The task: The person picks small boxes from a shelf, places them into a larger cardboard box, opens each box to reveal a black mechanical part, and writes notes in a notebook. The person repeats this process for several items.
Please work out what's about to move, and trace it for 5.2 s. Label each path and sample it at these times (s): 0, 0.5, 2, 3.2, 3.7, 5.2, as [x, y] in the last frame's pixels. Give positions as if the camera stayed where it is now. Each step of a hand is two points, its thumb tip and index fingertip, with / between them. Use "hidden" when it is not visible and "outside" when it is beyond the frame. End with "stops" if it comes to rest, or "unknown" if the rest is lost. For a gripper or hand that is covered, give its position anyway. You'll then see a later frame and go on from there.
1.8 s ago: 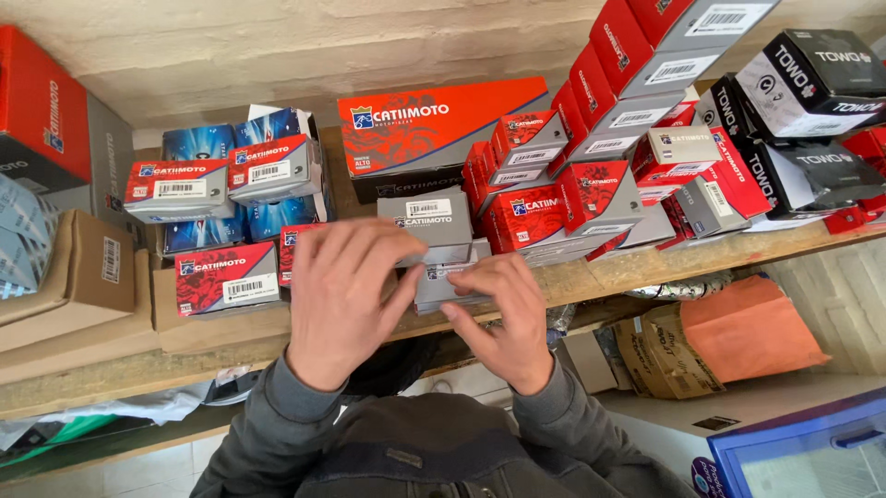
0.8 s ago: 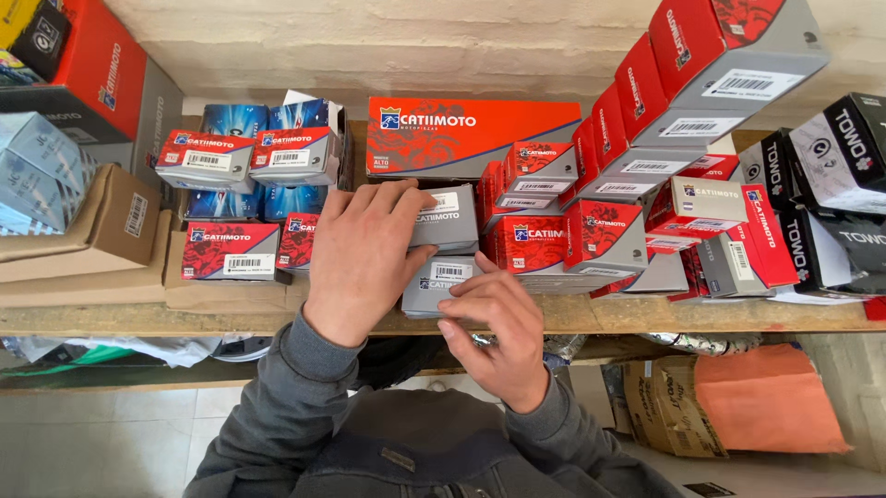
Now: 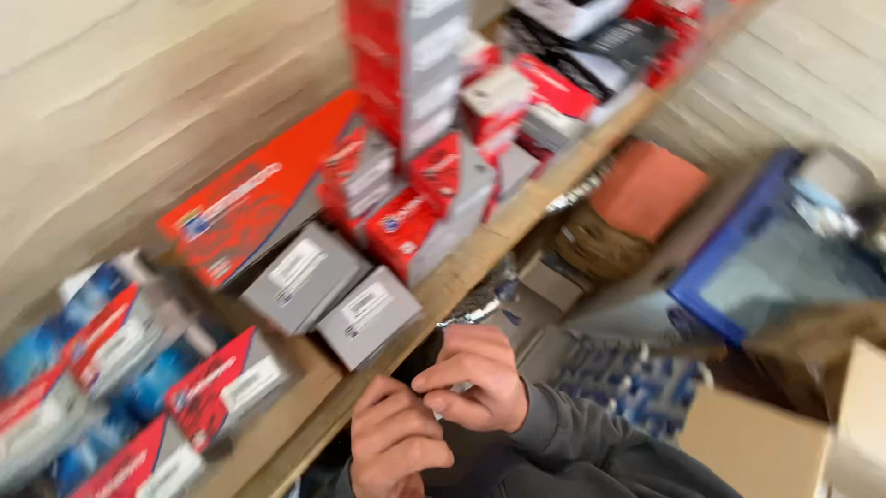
left hand: outside/[450, 457] outside outside outside outside outside
right hand: [431, 400]/[416, 383] outside outside outside outside outside/[804, 489]

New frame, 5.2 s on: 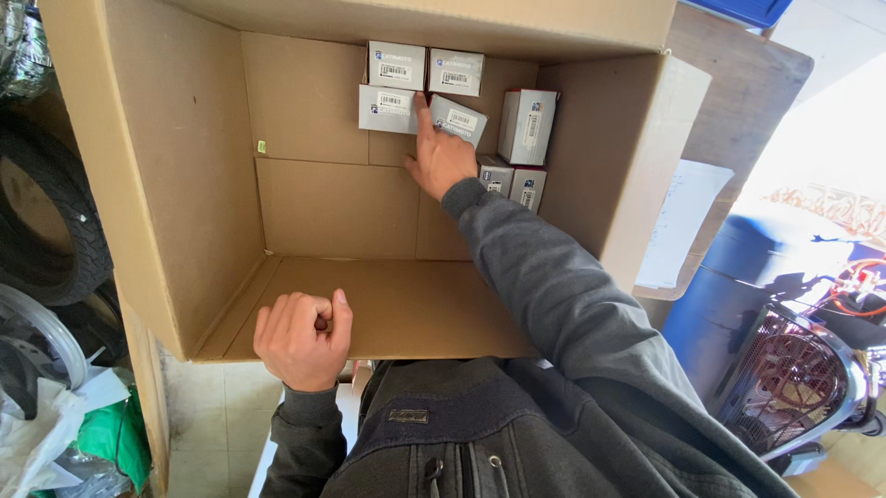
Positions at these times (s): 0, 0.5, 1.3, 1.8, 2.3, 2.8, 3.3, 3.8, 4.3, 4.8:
gray and red Catiimoto box: [388, 109] [374, 122] [420, 349] outside outside outside outside [750, 478] [759, 454] [822, 392]
left hand: [334, 291]/[327, 327] [330, 290]/[325, 326] [382, 360]/[338, 297] [505, 491]/[526, 454] outside/[668, 475] outside outside/[757, 472] [711, 462]/[738, 435] [738, 459]/[766, 421] [831, 414]/[836, 368]
right hand: [408, 161]/[420, 94] [387, 172]/[409, 117] [450, 366]/[455, 327] outside/[567, 493] outside outside outside [759, 492]/[784, 482] [742, 457]/[786, 439] [785, 393]/[829, 366]

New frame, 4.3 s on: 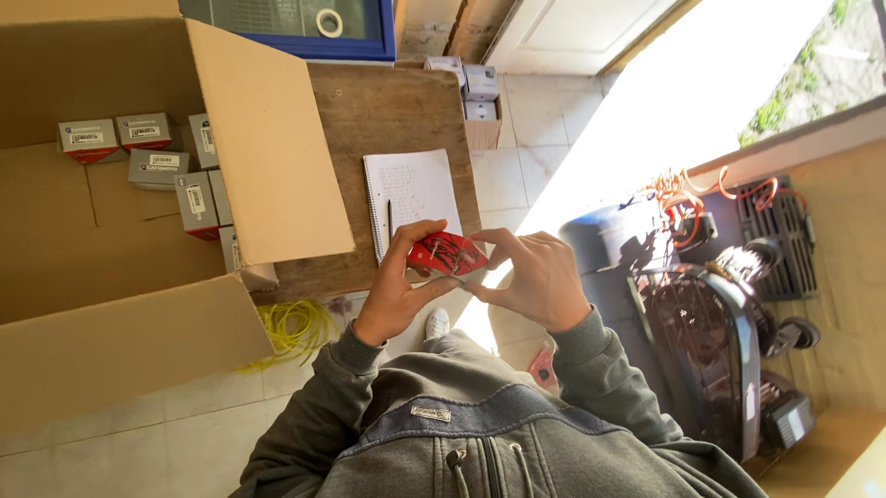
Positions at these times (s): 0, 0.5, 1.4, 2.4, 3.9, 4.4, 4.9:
gray and red Catiimoto box: [447, 255] [491, 192] [494, 159] [471, 151] [460, 151] [489, 157] [460, 171]
black ignition coil with cable: hidden hidden hidden [469, 162] [458, 157] [485, 153] [507, 132]
left hand: [462, 287]/[443, 227] [517, 209]/[476, 163] [503, 183]/[463, 141] [468, 156]/[422, 114] [432, 136]/[421, 97] [469, 151]/[447, 120] [436, 170]/[434, 160]
right hand: [465, 284]/[476, 237] [499, 227]/[496, 178] [508, 172]/[509, 152] [474, 178]/[495, 98] [465, 183]/[468, 159] [498, 163]/[493, 157] [541, 123]/[513, 144]

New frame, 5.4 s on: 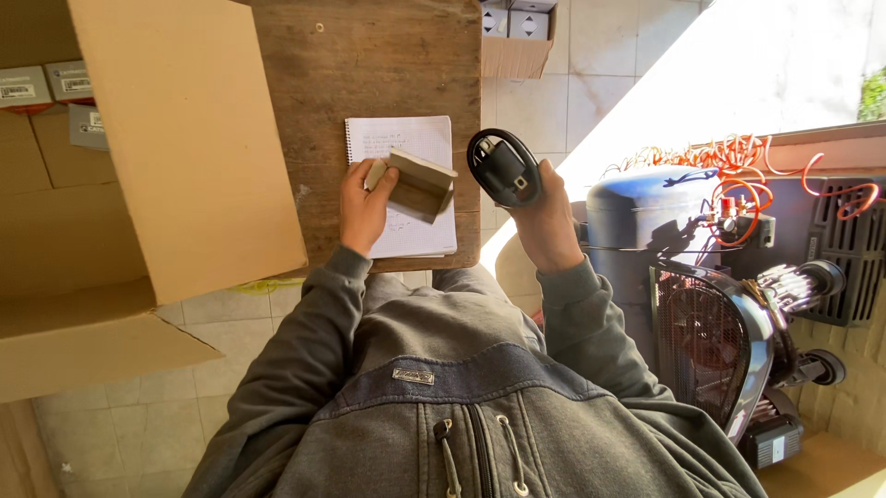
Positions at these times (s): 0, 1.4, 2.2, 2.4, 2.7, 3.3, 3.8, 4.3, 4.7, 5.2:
gray and red Catiimoto box: [414, 187] [414, 87] stops
black ignition coil with cable: [503, 167] [463, 140] [391, 218] [385, 217] [405, 226] [414, 221] [447, 158] [434, 71] [416, 82] [416, 79]
left hand: [395, 168]/[393, 170] [435, 129]/[442, 123] [371, 213]/[383, 193] [364, 211]/[374, 188] [364, 235]/[390, 190] [403, 220]/[408, 190] [431, 140]/[438, 129] [396, 101]/[391, 64] [398, 111]/[394, 67] [398, 115]/[394, 71]
right hand: [538, 168]/[515, 189] [466, 165]/[488, 147] [488, 209]/[504, 192] [488, 229]/[503, 206] [400, 265]/[426, 244] [429, 238]/[436, 213] [453, 176]/[458, 162] [444, 86]/[453, 69] [430, 90]/[434, 75] [431, 86]/[432, 74]

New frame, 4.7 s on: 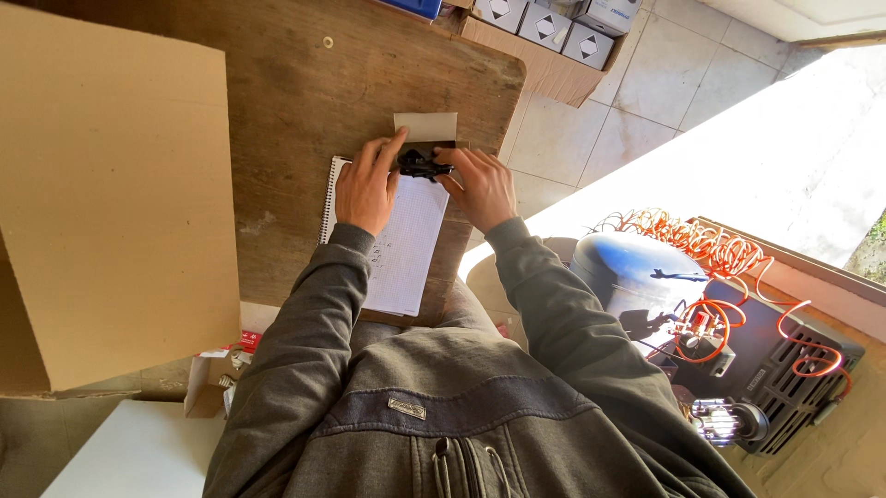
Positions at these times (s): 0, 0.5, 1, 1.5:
black ignition coil with cable: [422, 163] [423, 158] [458, 153] [426, 167]
right hand: [436, 174]/[443, 163] [439, 168]/[442, 160] [469, 163]/[476, 157] [444, 177]/[442, 175]

